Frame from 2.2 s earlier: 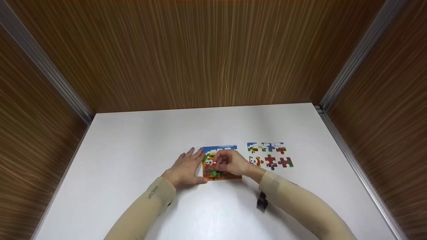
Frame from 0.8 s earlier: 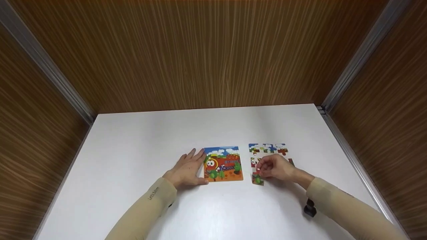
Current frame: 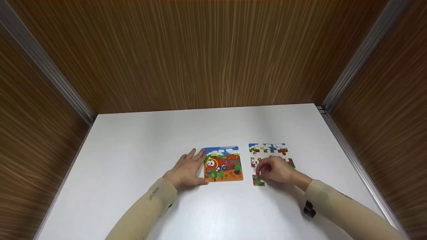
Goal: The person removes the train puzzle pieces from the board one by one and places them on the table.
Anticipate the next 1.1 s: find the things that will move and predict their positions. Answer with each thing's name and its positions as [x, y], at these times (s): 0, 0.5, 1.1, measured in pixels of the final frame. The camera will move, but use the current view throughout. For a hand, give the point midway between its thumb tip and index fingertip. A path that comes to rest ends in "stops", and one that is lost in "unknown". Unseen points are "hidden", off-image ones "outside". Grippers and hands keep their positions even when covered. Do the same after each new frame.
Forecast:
right hand: [262, 173] [257, 169] [239, 166]

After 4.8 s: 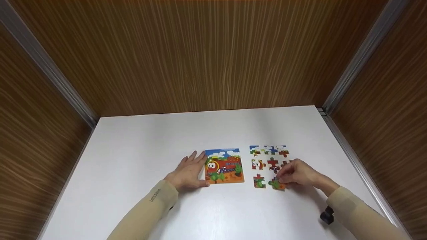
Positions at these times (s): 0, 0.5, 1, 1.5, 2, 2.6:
right hand: [281, 178] [280, 178] [280, 178] [278, 173] [258, 167] [240, 169]

